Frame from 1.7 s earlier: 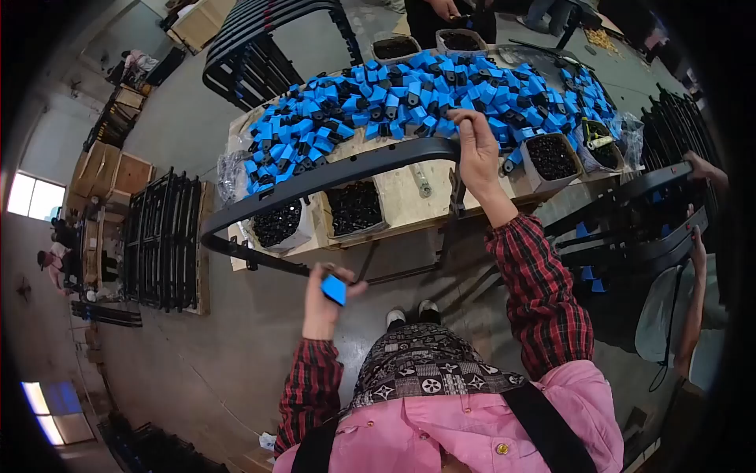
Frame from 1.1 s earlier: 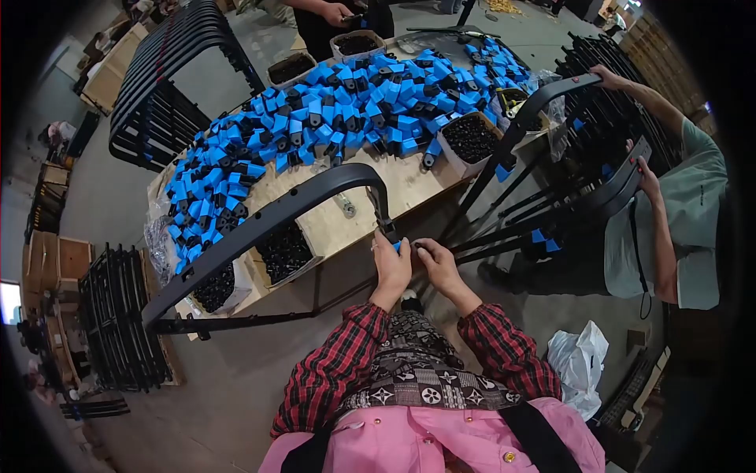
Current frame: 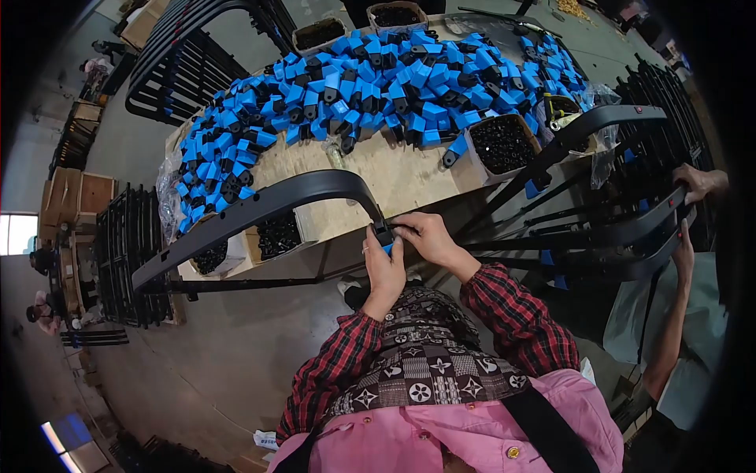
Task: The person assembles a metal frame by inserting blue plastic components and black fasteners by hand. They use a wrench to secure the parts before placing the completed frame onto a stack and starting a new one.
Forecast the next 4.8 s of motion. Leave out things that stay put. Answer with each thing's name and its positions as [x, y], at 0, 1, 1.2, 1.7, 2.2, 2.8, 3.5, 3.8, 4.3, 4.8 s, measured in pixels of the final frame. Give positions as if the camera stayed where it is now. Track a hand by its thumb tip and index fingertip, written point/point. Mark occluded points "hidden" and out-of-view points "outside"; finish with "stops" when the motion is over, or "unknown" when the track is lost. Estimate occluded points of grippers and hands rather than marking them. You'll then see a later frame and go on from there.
left hand: [398, 240]/[371, 224] [365, 263]/[351, 244] [257, 261]/[256, 257] [218, 238]/[214, 235] [215, 235]/[209, 230] [366, 241]/[365, 225] [368, 240]/[369, 230] [367, 238]/[365, 229] [369, 237]/[368, 230] [365, 229]/[368, 231]
right hand: [398, 231]/[396, 221] [374, 249]/[386, 217] [375, 243]/[388, 213] [375, 243]/[385, 214] [375, 244]/[385, 215] stops

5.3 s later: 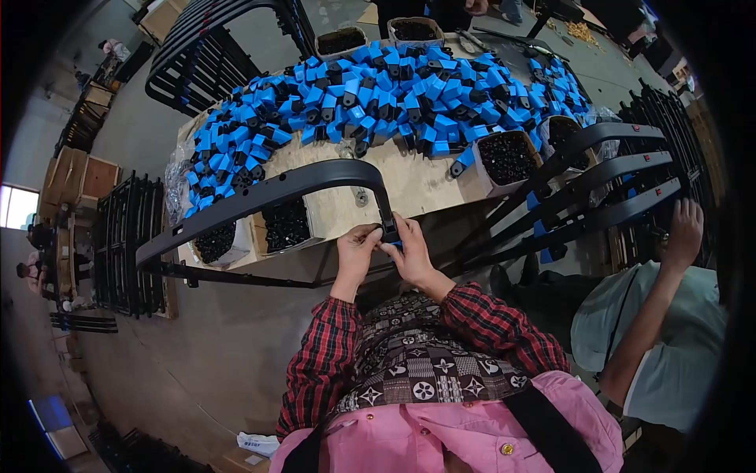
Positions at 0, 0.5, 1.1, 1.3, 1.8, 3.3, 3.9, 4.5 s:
black curved metal frame: [262, 195] [260, 195] [251, 199] [246, 203] [240, 206] [201, 228] [201, 228] [187, 236]
blue and black plastic foot: hidden hidden hidden hidden hidden hidden [333, 174] [208, 301]
left hand: [376, 230]/[376, 224] [381, 234]/[381, 228] [380, 231]/[379, 228] [371, 226]/[370, 221] [376, 225]/[380, 230] [291, 211]/[292, 212] [274, 218]/[271, 211] [203, 308]/[207, 306]
right hand: [385, 246]/[395, 213] [384, 246]/[395, 213] [386, 245]/[395, 213] [385, 247]/[394, 214] [385, 246]/[393, 213] [294, 137]/[297, 128] [329, 176]/[332, 175] [206, 309]/[210, 292]

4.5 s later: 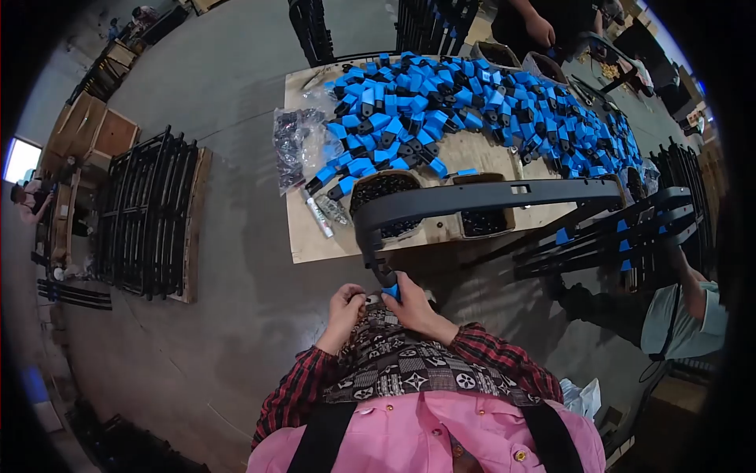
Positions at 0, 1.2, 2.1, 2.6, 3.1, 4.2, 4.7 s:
black curved metal frame: [478, 196] [446, 199] [458, 197] [466, 194] [477, 193] stops
blue and black plastic foot: [390, 286] [383, 278] [378, 278] stops
left hand: [364, 296]/[367, 294] [357, 268]/[354, 254] [370, 290]/[357, 260] stops
right hand: [385, 297]/[393, 274] [364, 288]/[379, 265] [377, 300]/[376, 268] [396, 215]/[396, 209] [383, 265]/[385, 257] [390, 262]/[389, 252] [382, 267]/[381, 256]

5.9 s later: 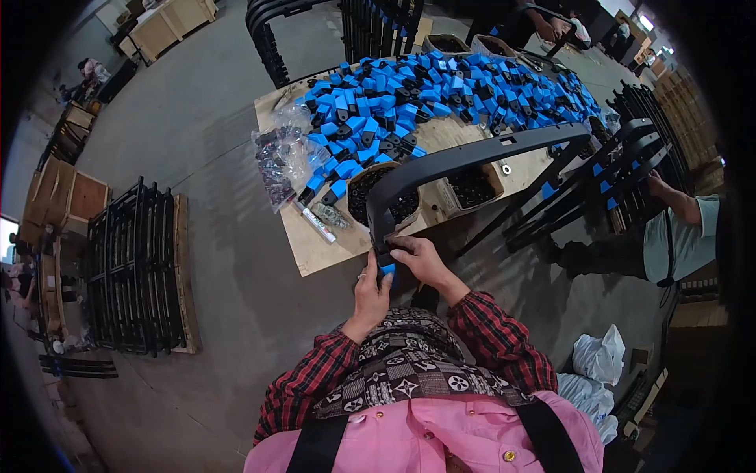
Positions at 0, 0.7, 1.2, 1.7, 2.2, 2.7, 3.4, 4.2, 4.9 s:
black curved metal frame: [470, 155] [468, 155] [461, 160] [461, 168] [493, 155] stops
small red and black latch: hidden hidden hidden hidden hidden [285, 138] [282, 152] [463, 267] [503, 215]
left hand: [389, 275]/[370, 248] [389, 276]/[370, 247] [387, 276]/[369, 248] [375, 274]/[370, 248] [296, 146]/[292, 146] [296, 150]/[289, 153] [296, 150]/[282, 141] [450, 277]/[451, 262] [504, 222]/[506, 205]
right hand: [393, 246]/[391, 242] [394, 238]/[391, 243] [391, 241]/[390, 247] [398, 235]/[394, 244] [427, 292]/[428, 290] [432, 294]/[434, 291] [417, 286]/[418, 278] [474, 279]/[462, 264] [527, 188]/[522, 177]

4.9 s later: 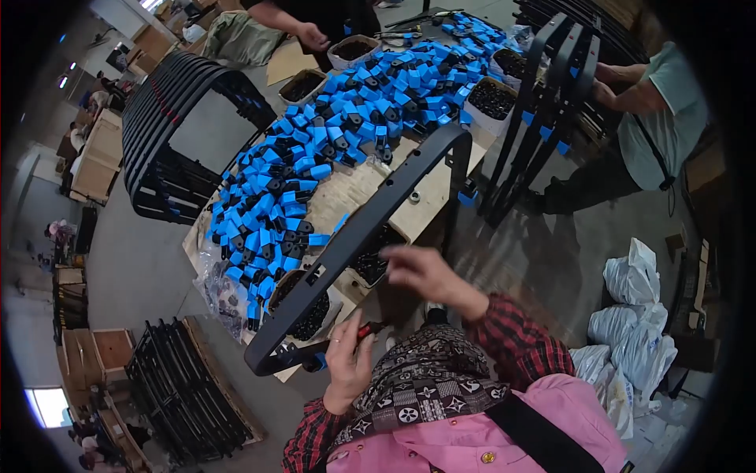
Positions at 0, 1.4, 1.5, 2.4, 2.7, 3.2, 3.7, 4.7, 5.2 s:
black curved metal frame: [360, 231] [350, 232] [350, 228] [340, 244] [344, 241] [344, 243] [344, 241] [331, 261] [337, 257]
small red and black latch: [366, 330] [312, 274] [311, 273] hidden hidden hidden [299, 281] [299, 296] [299, 296]
wrench with taped handle: [410, 194] [370, 284] [346, 282] [279, 241] [284, 237] [301, 256] [228, 256] [216, 307] [265, 292]
left hand: [370, 335]/[366, 317] [313, 282]/[306, 271] [316, 283]/[310, 270] [301, 291]/[300, 275] [300, 295]/[301, 276] [302, 290]/[301, 273] [303, 287]/[287, 277] [299, 318]/[269, 315] [300, 318]/[281, 322]
right hand: [391, 276]/[385, 260] [400, 317]/[401, 281] [381, 308]/[381, 276] [306, 256]/[308, 240] [314, 250]/[316, 237] [338, 269]/[337, 239] [300, 293]/[277, 263] [275, 309]/[249, 293] [316, 303]/[302, 282]

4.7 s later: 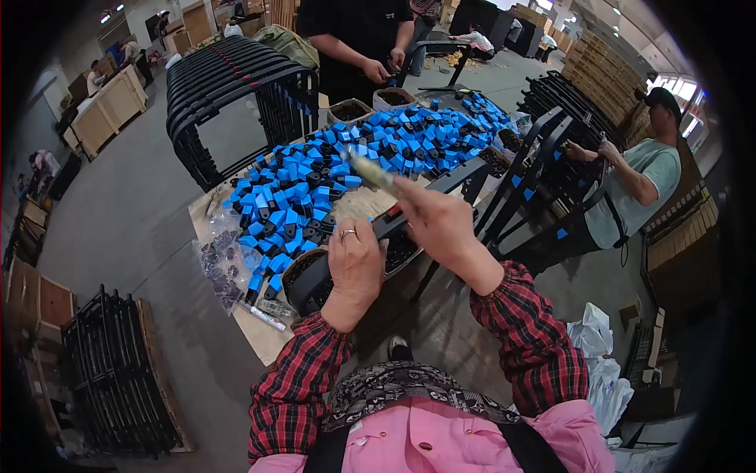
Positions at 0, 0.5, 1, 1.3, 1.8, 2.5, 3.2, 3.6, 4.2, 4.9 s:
black curved metal frame: [390, 222] [394, 222] [414, 211] [407, 216] [404, 221] [409, 217] [429, 193] [427, 197] [367, 249] hidden
blue and black plastic foot: hidden hidden hidden hidden hidden hidden [405, 276] [408, 258] hidden hidden
small red and black latch: [393, 212] [393, 212] [393, 212] [393, 212] [393, 212] [393, 212] [397, 210] [398, 209] [396, 231] hidden
wrench with taped handle: [376, 175] [376, 202] [427, 205] [393, 196] [375, 186] [402, 197] [457, 246] [392, 201] hidden hidden
left hand: [380, 240]/[365, 226] [379, 243]/[367, 238] [389, 232]/[401, 207] [395, 233]/[381, 221] [394, 235]/[383, 228] [392, 242]/[382, 237] [393, 235]/[403, 209] [390, 237]/[399, 205] [324, 339]/[317, 330] outside
right hand: [403, 201]/[396, 179] [403, 226]/[398, 207] [441, 227]/[443, 208] [416, 222]/[410, 202] [410, 220]/[402, 197] [423, 233]/[421, 206] [467, 263]/[462, 254] [413, 206]/[412, 204] [407, 330]/[399, 328] [270, 386]/[269, 383]

